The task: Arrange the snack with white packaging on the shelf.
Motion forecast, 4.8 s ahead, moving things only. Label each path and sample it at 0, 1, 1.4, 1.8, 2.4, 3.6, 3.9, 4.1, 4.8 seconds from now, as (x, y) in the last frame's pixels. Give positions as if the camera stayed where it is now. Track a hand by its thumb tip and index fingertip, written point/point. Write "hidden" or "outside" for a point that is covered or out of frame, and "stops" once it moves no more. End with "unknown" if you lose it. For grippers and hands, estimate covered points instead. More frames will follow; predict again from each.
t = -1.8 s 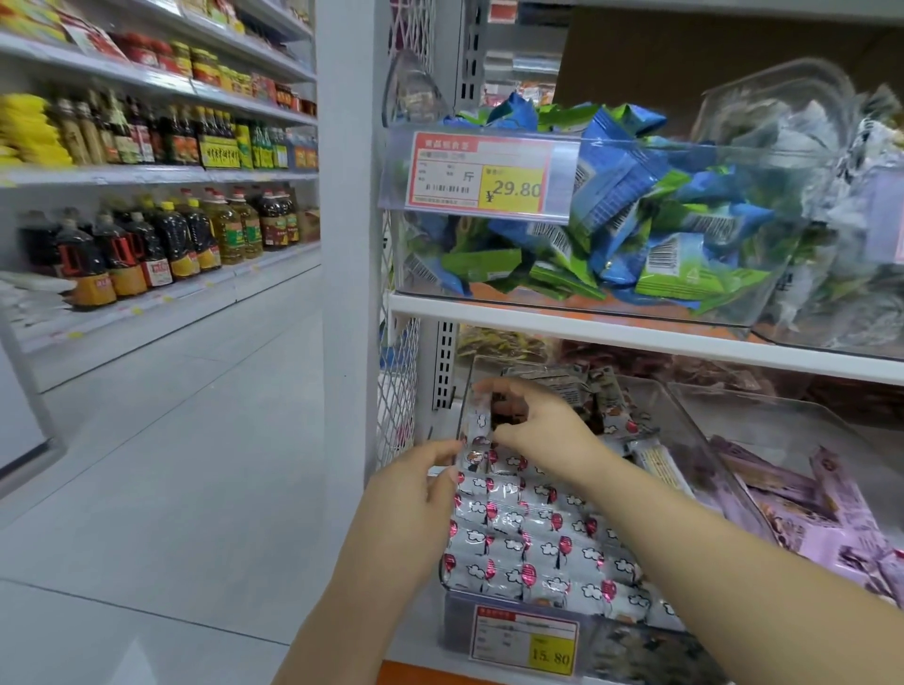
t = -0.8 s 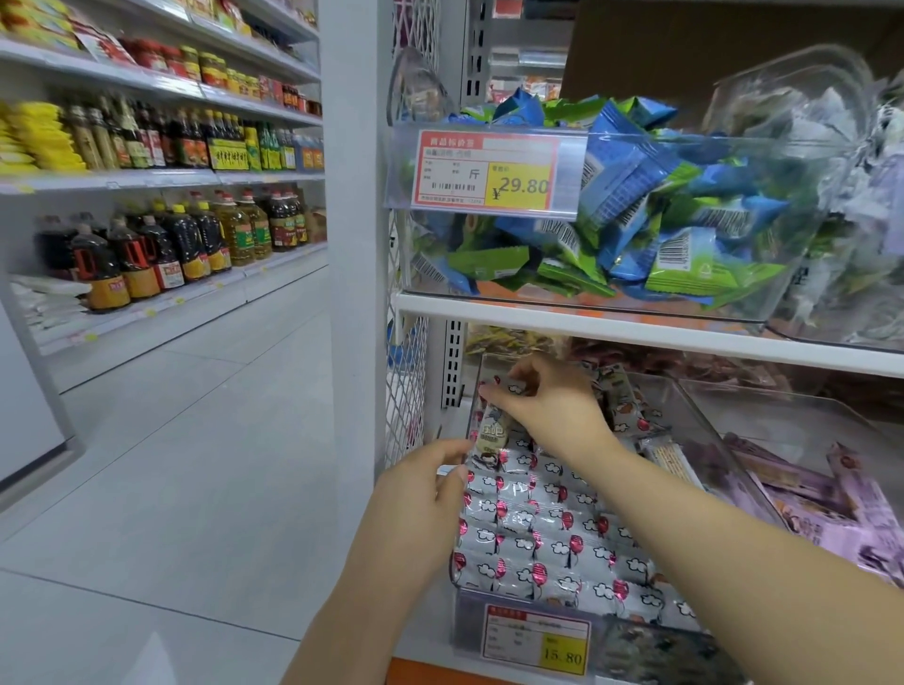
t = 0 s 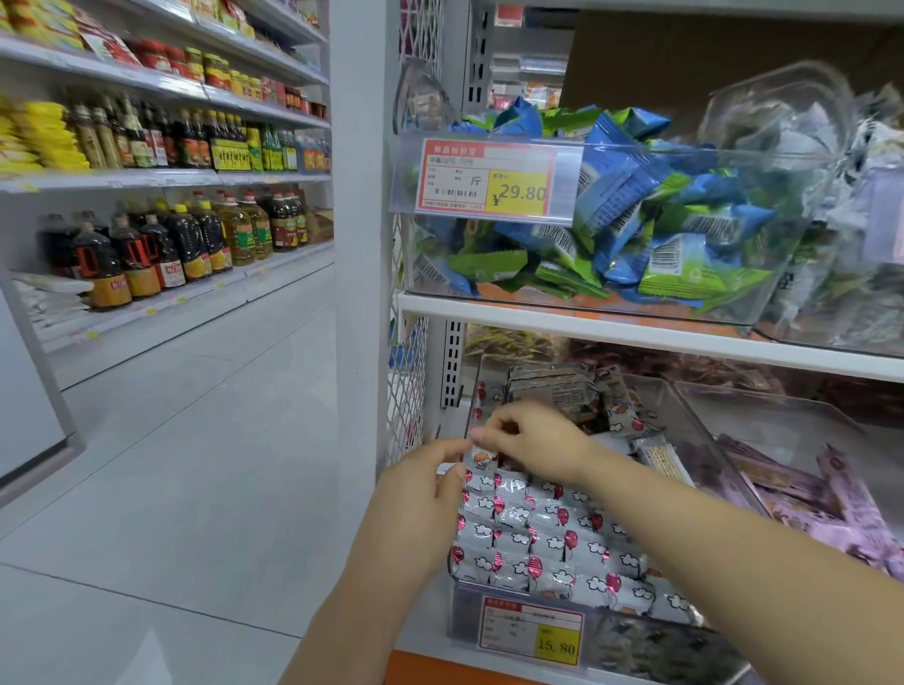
white and yellow cartoon snack bar: (662, 460) (662, 460) (662, 460) (662, 460) hidden (709, 484) (742, 498) (787, 472) (838, 463)
white and yellow cartoon snack bar: (611, 447) (611, 447) (611, 447) (611, 447) (611, 447) (611, 447) (611, 447) (611, 447) (638, 445)
left hand: (460, 457)/(482, 428) (458, 453)/(475, 425) (458, 454)/(474, 425) (457, 453)/(474, 426) (463, 453)/(474, 428) (611, 511)/(578, 451) (609, 512)/(560, 464) (654, 496)/(629, 449) (628, 443)/(618, 414)
right hand: (467, 425)/(484, 441) (469, 440)/(506, 454) (486, 442)/(521, 462) (480, 446)/(490, 457) (501, 427)/(483, 427) (673, 516)/(646, 456) (729, 511)/(685, 466) (806, 468)/(781, 445) (845, 448)/(836, 449)

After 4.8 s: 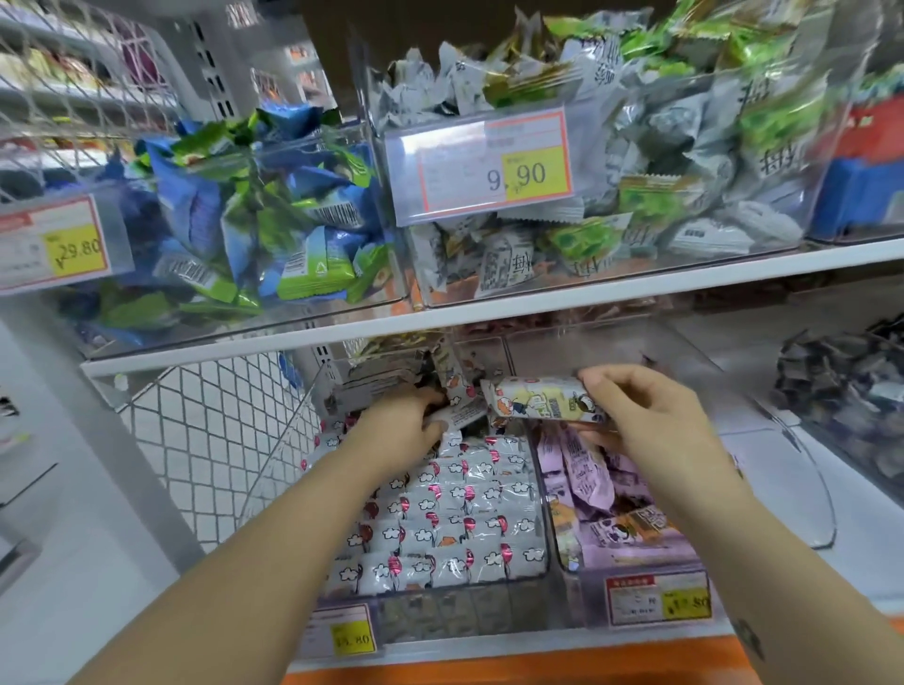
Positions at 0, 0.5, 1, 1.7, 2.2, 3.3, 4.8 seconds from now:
white and yellow cartoon snack bar: (544, 400) (529, 396) (516, 413) (562, 381) (520, 400) (524, 402) (528, 380)
white and yellow cartoon snack bar: (459, 414) (391, 437) (382, 484) (359, 504) (342, 518) stops
white snack bar packet: (455, 374) (455, 374) (455, 374) (474, 403) (320, 421) hidden hidden
left hand: (447, 415)/(445, 387) (361, 402)/(371, 398) (348, 469)/(366, 457) (475, 380)/(483, 357) (325, 411)/(306, 410) (361, 442)/(347, 402) (453, 378)/(454, 342)
right hand: (585, 375)/(575, 378) (554, 393)/(553, 375) (542, 406)/(536, 385) (580, 378)/(580, 358) (544, 395)/(543, 379) (550, 396)/(545, 380) (554, 384)/(553, 369)

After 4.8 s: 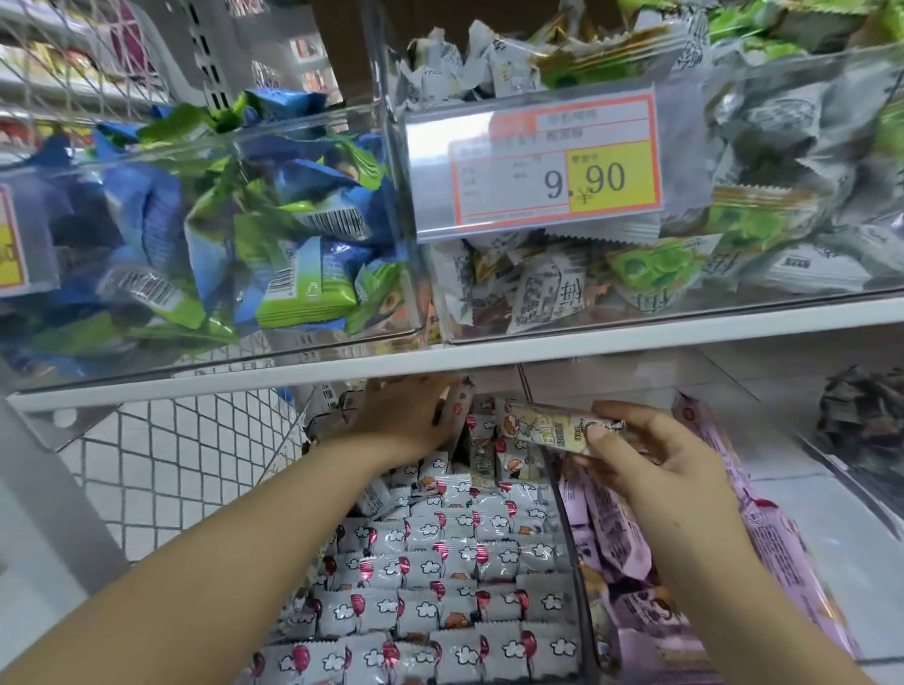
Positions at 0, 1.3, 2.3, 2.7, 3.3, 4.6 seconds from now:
white and yellow cartoon snack bar: (561, 428) (554, 451) (568, 443) (570, 441) (571, 438) (611, 414)
white snack bar packet: (456, 414) hidden hidden (473, 471) (471, 446) (501, 430)
left hand: (464, 410)/(465, 368) (362, 486)/(420, 481) (455, 454)/(457, 443) (456, 467)/(471, 453) (473, 438)/(472, 415) (457, 408)/(471, 418)
right hand: (587, 430)/(588, 412) (583, 446)/(580, 423) (594, 441)/(593, 415) (593, 441)/(592, 414) (594, 434)/(595, 411) (634, 422)/(640, 402)

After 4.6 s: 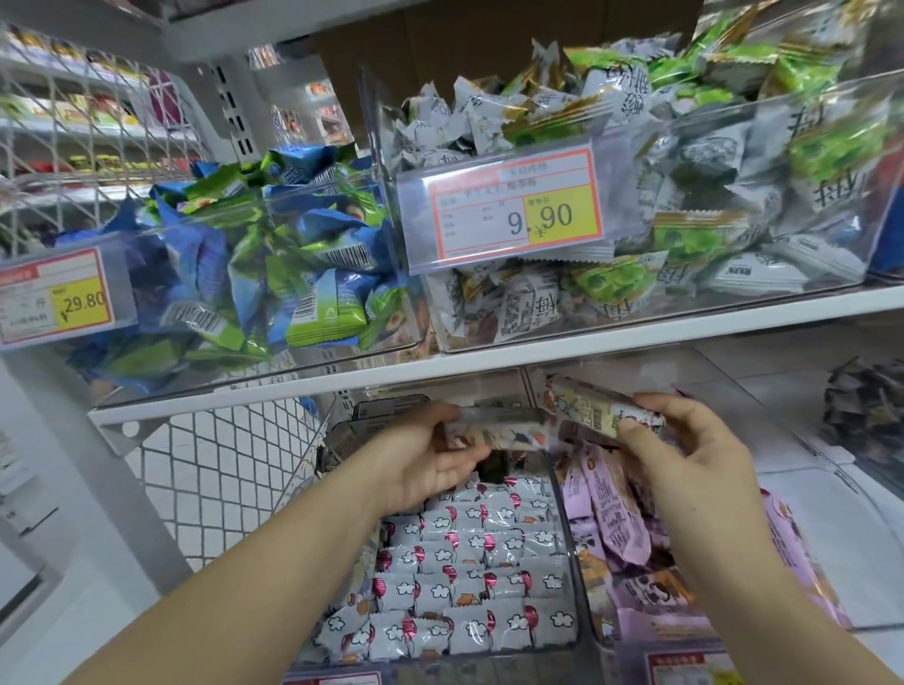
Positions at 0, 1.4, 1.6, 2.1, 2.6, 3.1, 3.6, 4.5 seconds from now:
white and yellow cartoon snack bar: (600, 411) (585, 420) (588, 418) (589, 420) (586, 418) (582, 421) (466, 412) (478, 442)
white snack bar packet: (504, 431) (506, 399) (512, 412) (519, 451) (524, 464) (524, 464) hidden hidden
left hand: (464, 411)/(477, 420) (532, 415)/(515, 366) (535, 427)/(522, 384) (536, 443)/(518, 430) (485, 425)/(492, 413) (514, 433)/(519, 421) (452, 394)/(429, 392) (476, 411)/(468, 417)
right hand: (621, 418)/(625, 399) (605, 425)/(611, 408) (609, 425)/(614, 407) (608, 422)/(613, 405) (606, 423)/(609, 406) (602, 425)/(605, 408) (562, 437)/(564, 405) (547, 452)/(540, 436)

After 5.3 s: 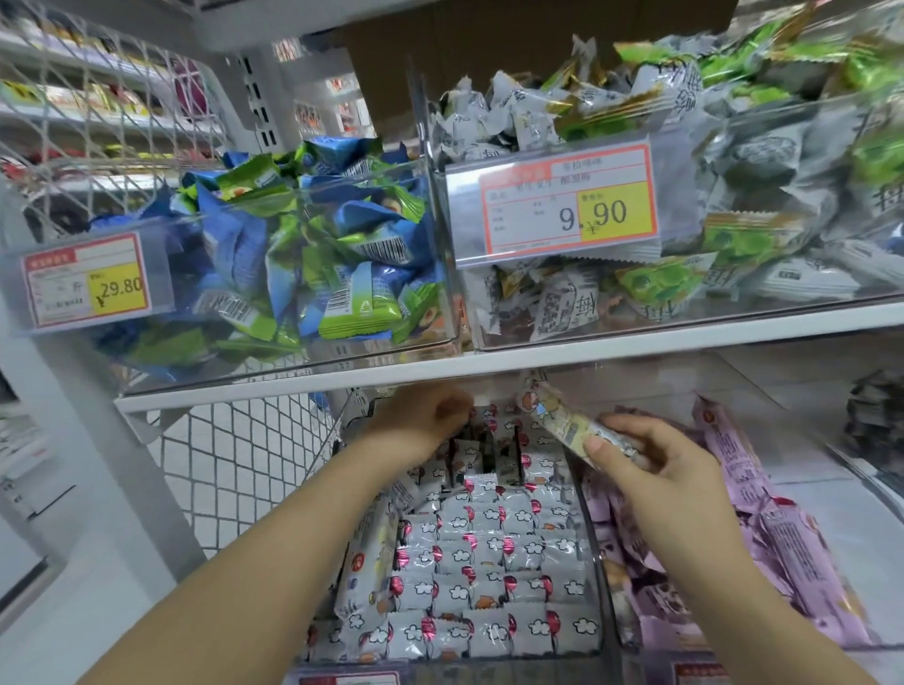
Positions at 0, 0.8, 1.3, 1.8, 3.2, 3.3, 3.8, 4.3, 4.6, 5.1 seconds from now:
white and yellow cartoon snack bar: (579, 431) (582, 431) (583, 427) (580, 427) (578, 428) (577, 425) (568, 431) (582, 425) (588, 426) (601, 418)
white snack bar with red logo: hidden (477, 473) (479, 554) stops
white snack bar packet: hidden hidden hidden hidden hidden hidden (472, 412) (487, 401) (495, 423) (485, 445)
left hand: (468, 409)/(476, 400) (438, 421)/(448, 424) (505, 400)/(499, 430) (480, 476)/(511, 467) (521, 430)/(504, 467) (521, 429)/(504, 467) (487, 441)/(492, 389) (494, 408)/(487, 393) (488, 426)/(487, 412) (487, 445)/(482, 407)
right hand: (588, 439)/(597, 420) (591, 440)/(598, 422) (599, 433)/(604, 419) (591, 439)/(597, 420) (592, 442)/(598, 421) (593, 442)/(597, 419) (589, 442)/(593, 422) (600, 435)/(604, 419) (600, 438)/(603, 421) (616, 431)/(617, 416)

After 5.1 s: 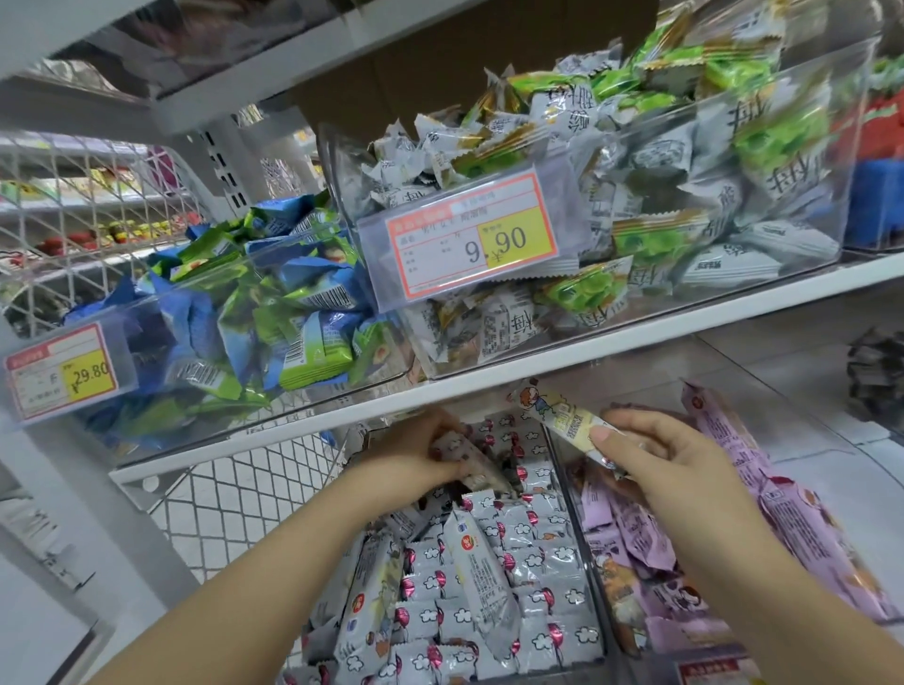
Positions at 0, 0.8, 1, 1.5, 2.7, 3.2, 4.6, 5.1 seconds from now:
white and yellow cartoon snack bar: (575, 424) (544, 443) (498, 425) (475, 456) hidden hidden hidden hidden
white snack bar with red logo: (482, 576) (482, 576) (482, 576) (482, 576) (482, 576) (482, 576) (510, 478) (499, 503)
white snack bar packet: (402, 516) (402, 516) (402, 516) (402, 516) (402, 516) (402, 516) (402, 516) (361, 521)
left hand: (477, 464)/(470, 426) (495, 434)/(512, 416) (459, 406)/(464, 401) (464, 438)/(459, 414) (518, 466)/(496, 441) (523, 467)/(514, 440) (410, 635)/(383, 541) (321, 547)/(293, 486)
right hand: (591, 435)/(591, 419) (561, 458)/(562, 437) (546, 458)/(555, 432) (553, 456)/(555, 435) (548, 460)/(548, 438) (548, 461)/(547, 444) (491, 497)/(480, 422) (471, 518)/(449, 490)

